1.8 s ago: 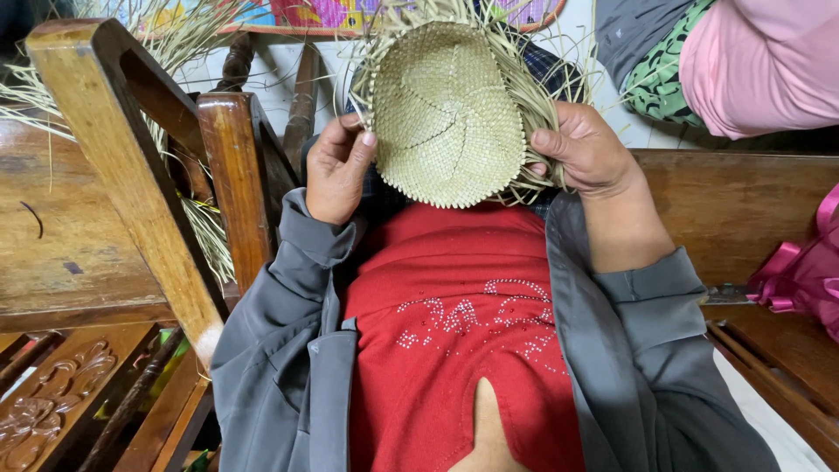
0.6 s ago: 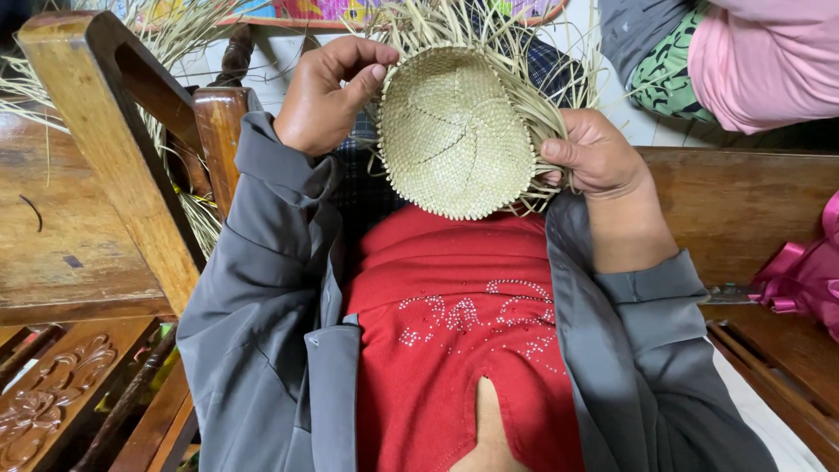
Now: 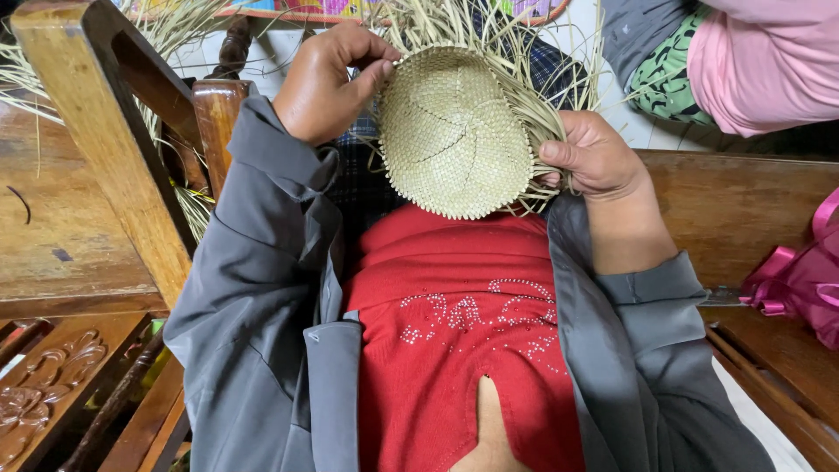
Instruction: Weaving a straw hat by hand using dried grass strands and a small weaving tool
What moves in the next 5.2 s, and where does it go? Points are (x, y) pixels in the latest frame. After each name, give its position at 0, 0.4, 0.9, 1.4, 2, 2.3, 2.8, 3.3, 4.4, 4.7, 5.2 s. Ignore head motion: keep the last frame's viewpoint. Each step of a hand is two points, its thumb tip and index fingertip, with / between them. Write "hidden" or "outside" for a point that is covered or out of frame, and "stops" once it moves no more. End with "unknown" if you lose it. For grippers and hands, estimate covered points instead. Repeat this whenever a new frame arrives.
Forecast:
partly woven straw hat: (455, 131) (456, 127) (465, 128) (472, 125) (475, 126) (475, 120) (470, 116) (464, 132) (445, 116) stops
left hand: (388, 62)/(393, 61) (391, 50)/(410, 38) (403, 63)/(405, 64) (409, 63)/(410, 57) (424, 77)/(421, 49) (426, 87)/(432, 62) (416, 71)/(414, 71) (419, 67)/(415, 68) (409, 48)/(403, 50) stops
right hand: (541, 151)/(547, 161) (543, 155)/(550, 165) (551, 148)/(558, 161) (560, 144)/(566, 158) (564, 143)/(562, 156) (557, 125)/(552, 141) (560, 60)/(515, 63) (537, 103)/(518, 100) (505, 125)/(504, 56) (515, 119)/(508, 66) (524, 107)/(509, 70)

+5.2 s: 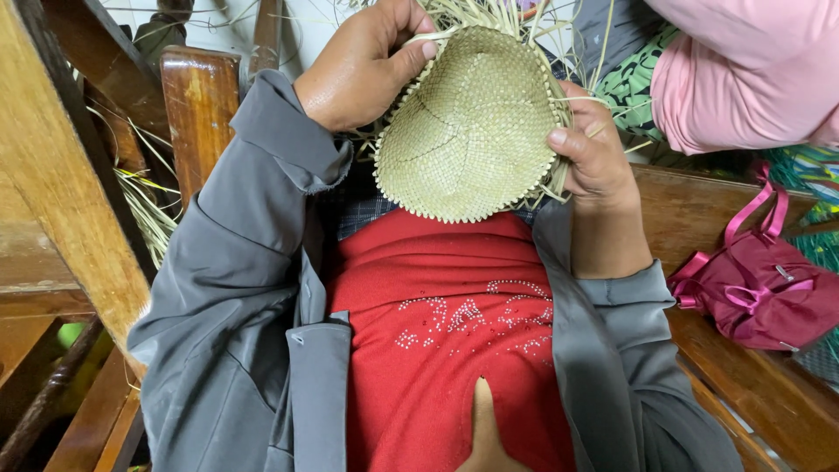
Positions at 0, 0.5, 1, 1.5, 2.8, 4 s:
partly woven straw hat: (467, 126) (480, 113) (495, 108) stops
right hand: (550, 134)/(529, 87) (566, 122)/(548, 73) (577, 124)/(561, 79) (573, 126)/(557, 69) (563, 125)/(546, 84) (571, 122)/(550, 90)

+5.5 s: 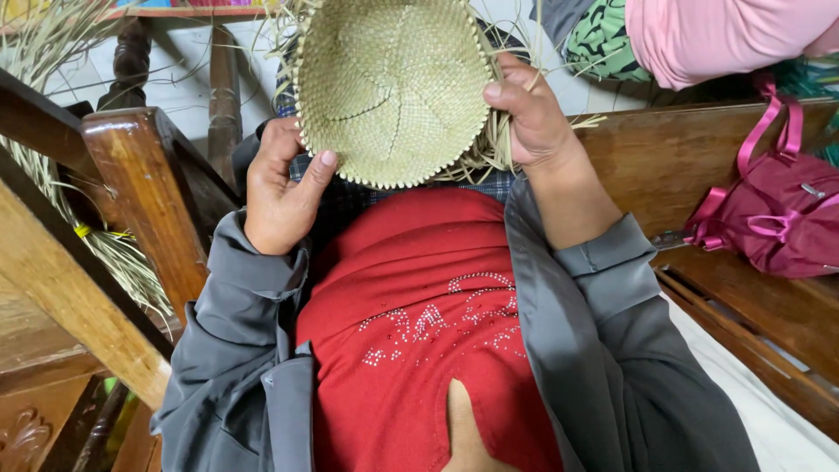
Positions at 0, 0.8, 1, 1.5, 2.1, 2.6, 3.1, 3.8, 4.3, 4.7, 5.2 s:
partly woven straw hat: (391, 87) (375, 87) (360, 82) (362, 77) (334, 64) (341, 81) (350, 108) (384, 124) (444, 117) (437, 126) (392, 105)
left hand: (328, 152)/(324, 139) (305, 137)/(308, 145) (291, 125)/(304, 110) (282, 118)/(300, 139) (278, 140)/(281, 122) (300, 196)/(299, 163) (331, 205)/(339, 191) (370, 209)/(365, 195) (433, 212)/(414, 197) (397, 203)/(383, 181) (349, 189)/(347, 168)
right hand: (485, 92)/(466, 70) (467, 101)/(445, 64) (451, 130)/(441, 74) (445, 132)/(425, 75) (424, 129)/(423, 102) (448, 129)/(447, 82) (449, 139)/(437, 57) (470, 144)/(462, 87) (528, 147)/(529, 73) (527, 211)/(539, 83) (478, 188)/(512, 88)

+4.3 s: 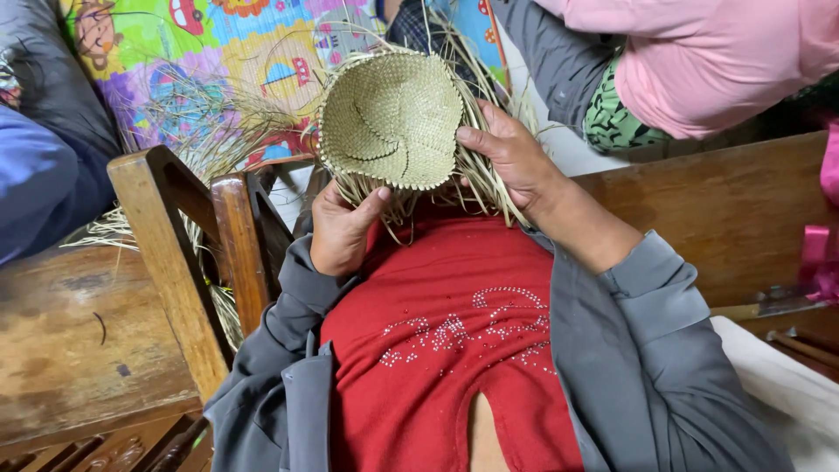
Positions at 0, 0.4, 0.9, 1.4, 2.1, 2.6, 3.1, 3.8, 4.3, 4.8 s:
partly woven straw hat: (391, 121) (384, 124) (361, 123) (338, 114) (324, 108) (315, 111) (318, 125) (330, 129) (335, 131) (339, 119)
left hand: (393, 187)/(379, 179) (373, 189)/(363, 176) (349, 194)/(348, 180) (356, 201)/(361, 170) (337, 191)/(341, 168) (279, 179)/(320, 140) (297, 198)/(327, 159) (296, 178)/(345, 153) (332, 210)/(347, 178) (335, 201)/(335, 172)
right hand: (453, 131)/(464, 99) (446, 162)/(461, 96) (422, 165)/(435, 97) (396, 120)/(395, 73) (380, 110)/(380, 60) (370, 120)/(363, 76) (388, 152)/(376, 95) (369, 143)/(380, 111) (400, 172)/(384, 105) (406, 150)/(399, 118)

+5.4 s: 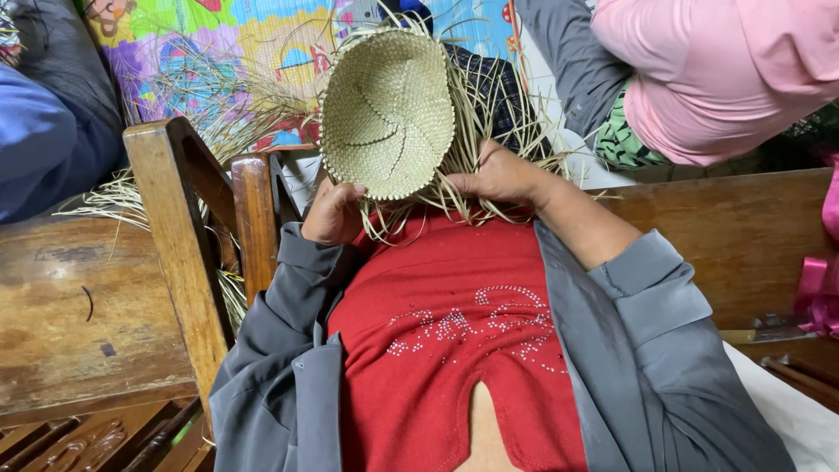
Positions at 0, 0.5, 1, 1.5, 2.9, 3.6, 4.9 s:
partly woven straw hat: (387, 114) (377, 111) (373, 116) (357, 126) (351, 151) (353, 153) (358, 155)
left hand: (366, 190)/(369, 163) (365, 187)/(362, 159) (371, 189)/(365, 164) (354, 174)/(357, 165) (371, 151)/(369, 145) (376, 155)/(379, 151) (382, 159)/(384, 160)
right hand: (434, 174)/(468, 178) (472, 143)/(460, 115) (430, 164)/(430, 112) (423, 193)/(419, 132) (418, 166)/(408, 142) (403, 158)/(400, 155) (403, 164)/(395, 152)

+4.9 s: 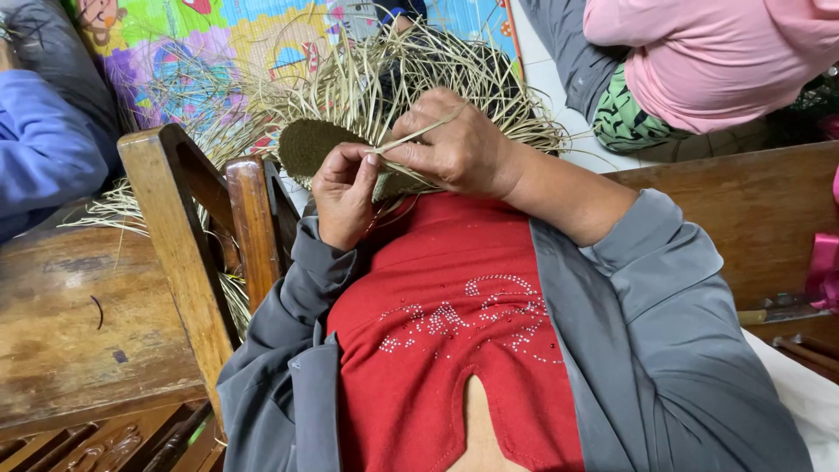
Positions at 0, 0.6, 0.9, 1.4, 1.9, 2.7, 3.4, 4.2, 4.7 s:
left hand: (371, 154)/(374, 156) (372, 151)/(370, 154) (374, 157)/(372, 157) (382, 161)/(379, 161) (386, 165)/(385, 164) (393, 169)/(388, 170) (394, 166)/(390, 167) (391, 154)/(391, 155) (382, 150)/(390, 154)
right hand: (389, 159)/(381, 147) (409, 166)/(401, 164) (397, 156)/(386, 146) (391, 164)/(385, 163) (389, 162)/(379, 163) (397, 160)/(365, 121) (393, 161)/(385, 159) (389, 142)/(399, 146) (390, 142)/(397, 146)

